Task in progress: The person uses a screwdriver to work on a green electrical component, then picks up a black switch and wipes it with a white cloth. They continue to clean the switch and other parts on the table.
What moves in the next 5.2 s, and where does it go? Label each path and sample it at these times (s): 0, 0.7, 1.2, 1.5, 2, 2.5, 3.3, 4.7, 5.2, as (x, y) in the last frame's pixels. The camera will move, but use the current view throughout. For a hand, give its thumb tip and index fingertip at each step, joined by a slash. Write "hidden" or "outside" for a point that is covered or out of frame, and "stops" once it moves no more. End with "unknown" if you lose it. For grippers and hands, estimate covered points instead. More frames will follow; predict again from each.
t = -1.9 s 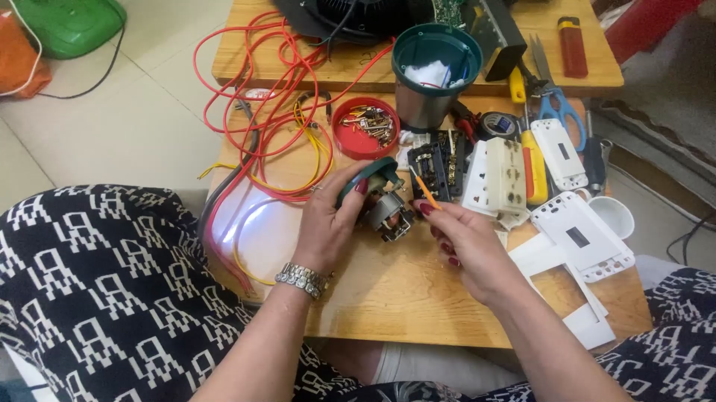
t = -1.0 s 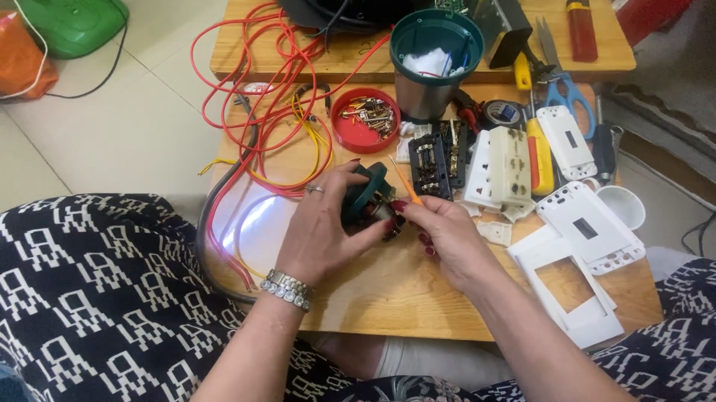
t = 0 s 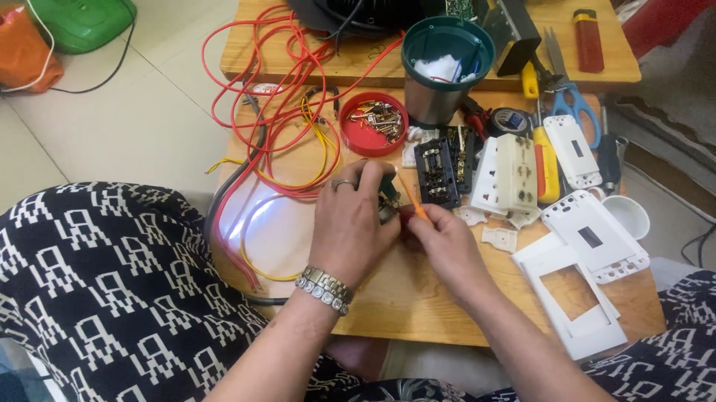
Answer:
motor with round green base: (386, 195) (354, 181) (357, 190) (359, 190) (370, 188) (380, 192) (378, 192) (364, 186) (366, 186)
orange tester screwdriver: (415, 203) (410, 187) (404, 187) (404, 186) (427, 184) (438, 184) (426, 187) (419, 204) (420, 205)
left hand: (393, 218)/(392, 171) (369, 186)/(336, 143) (361, 173)/(338, 152) (359, 174)/(340, 153) (366, 179)/(350, 149) (374, 178)/(366, 151) (379, 175)/(369, 152) (366, 172)/(350, 143) (367, 173)/(351, 143)
right hand: (407, 222)/(398, 214) (403, 205)/(388, 189) (398, 214)/(393, 184) (400, 212)/(395, 184) (420, 203)/(409, 176) (434, 200)/(430, 178) (424, 203)/(417, 180) (422, 222)/(413, 197) (423, 224)/(416, 199)

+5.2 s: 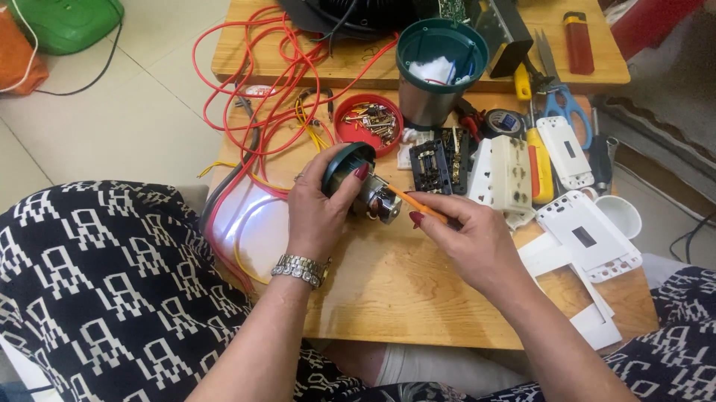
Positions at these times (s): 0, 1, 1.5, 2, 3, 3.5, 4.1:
left hand: (364, 174)/(348, 144) (362, 171)/(348, 144) (344, 163)/(348, 142) stops
right hand: (420, 223)/(413, 198) (418, 221)/(412, 198) (418, 219)/(410, 202) (418, 227)/(418, 210) (413, 223)/(419, 205) (410, 218)/(416, 206) (410, 215)/(404, 213)

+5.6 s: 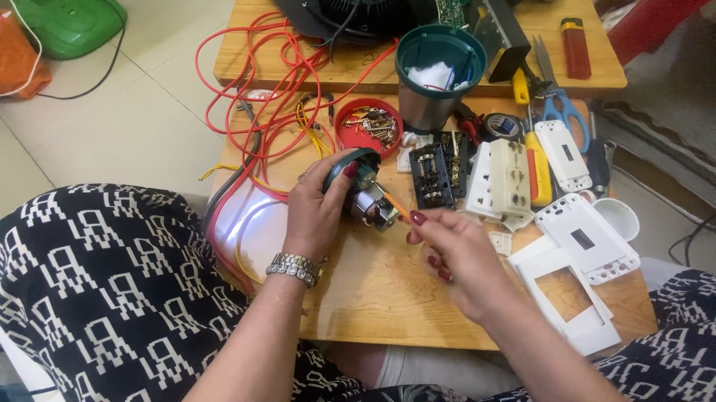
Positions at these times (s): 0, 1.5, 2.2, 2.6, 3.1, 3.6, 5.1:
right hand: (415, 215)/(411, 221) (414, 221)/(406, 219) (414, 214)/(406, 222) (417, 224)/(408, 211) (412, 222)/(402, 211) (399, 227)/(403, 219) (411, 225)/(399, 205)

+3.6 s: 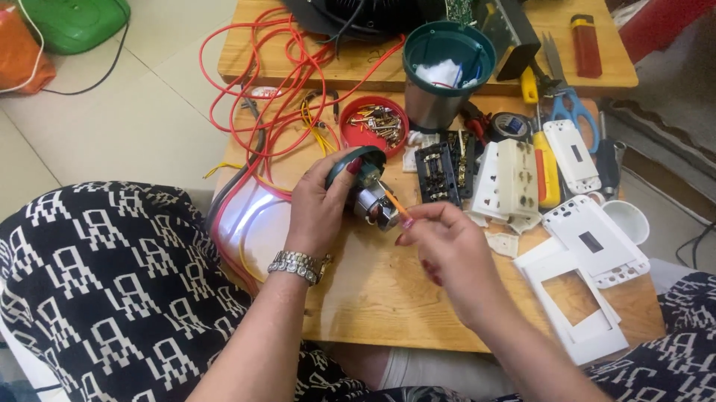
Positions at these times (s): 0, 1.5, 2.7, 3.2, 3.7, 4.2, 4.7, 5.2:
right hand: (406, 227)/(409, 218) (418, 224)/(406, 205) (419, 217)/(412, 218) (417, 219)/(406, 200) (409, 224)/(389, 204) (416, 210)/(404, 202) (407, 223)/(391, 195) (410, 219)/(393, 206)

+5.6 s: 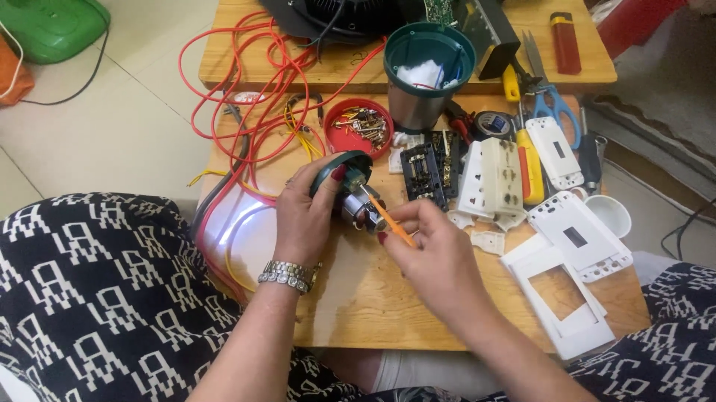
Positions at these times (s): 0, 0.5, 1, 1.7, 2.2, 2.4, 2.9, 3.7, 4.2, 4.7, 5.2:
motor with round green base: (351, 194) (350, 195) (351, 193) (335, 188) (370, 195) (362, 192) (354, 194) stops
orange tester screwdriver: (392, 222) (389, 214) (391, 212) (414, 202) (419, 202) (412, 198) (406, 210) (403, 216) stops
left hand: (340, 171)/(343, 154) (341, 171)/(341, 156) (344, 169)/(344, 156) (311, 165)/(311, 159) (337, 170)/(343, 164) (359, 177)/(341, 167) (338, 168)/(333, 153) (341, 174)/(335, 156) (341, 174)/(335, 155) (343, 174)/(337, 155) (342, 174)/(344, 152)
right hand: (387, 239)/(389, 221) (395, 228)/(385, 211) (396, 217)/(384, 209) (398, 209)/(400, 218) (398, 212)/(401, 205) (388, 226)/(398, 186) (408, 228)/(405, 195) (405, 234)/(396, 206) stops

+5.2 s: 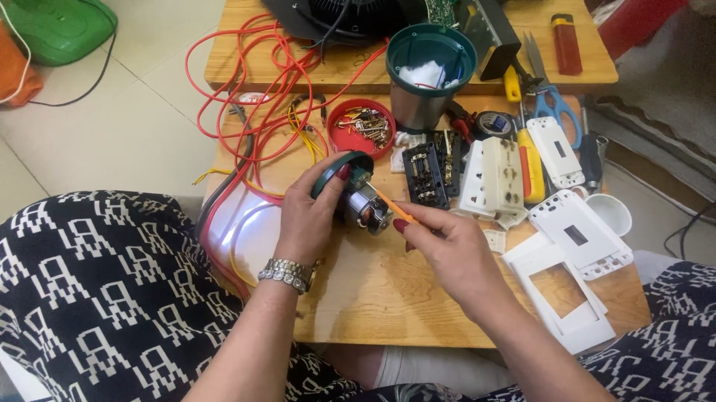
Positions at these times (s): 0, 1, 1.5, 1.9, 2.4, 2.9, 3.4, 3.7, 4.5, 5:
motor with round green base: (355, 193) (351, 190) (367, 187) (364, 191) (349, 197) (349, 196) (352, 198) (353, 199) (342, 194) (297, 173)
orange tester screwdriver: (402, 213) (391, 206) (410, 228) (412, 201) (416, 209) (398, 206) (397, 206) (399, 209) (414, 200) (378, 218)
left hand: (343, 173)/(345, 151) (339, 168)/(341, 151) (348, 173)/(333, 143) (345, 172)/(329, 149) (334, 174)/(327, 161) (336, 176)/(329, 162) (343, 180)/(342, 161) (343, 182)/(343, 162) (324, 176)/(324, 165) (262, 160)/(274, 163)
right hand: (406, 228)/(399, 204) (394, 216)/(383, 192) (420, 182)/(390, 221) (377, 220)/(393, 192) (405, 220)/(397, 197) (403, 215)/(391, 196) (410, 217)/(392, 197) (408, 214)/(395, 202) (424, 212)/(409, 191) (394, 252)/(384, 228)

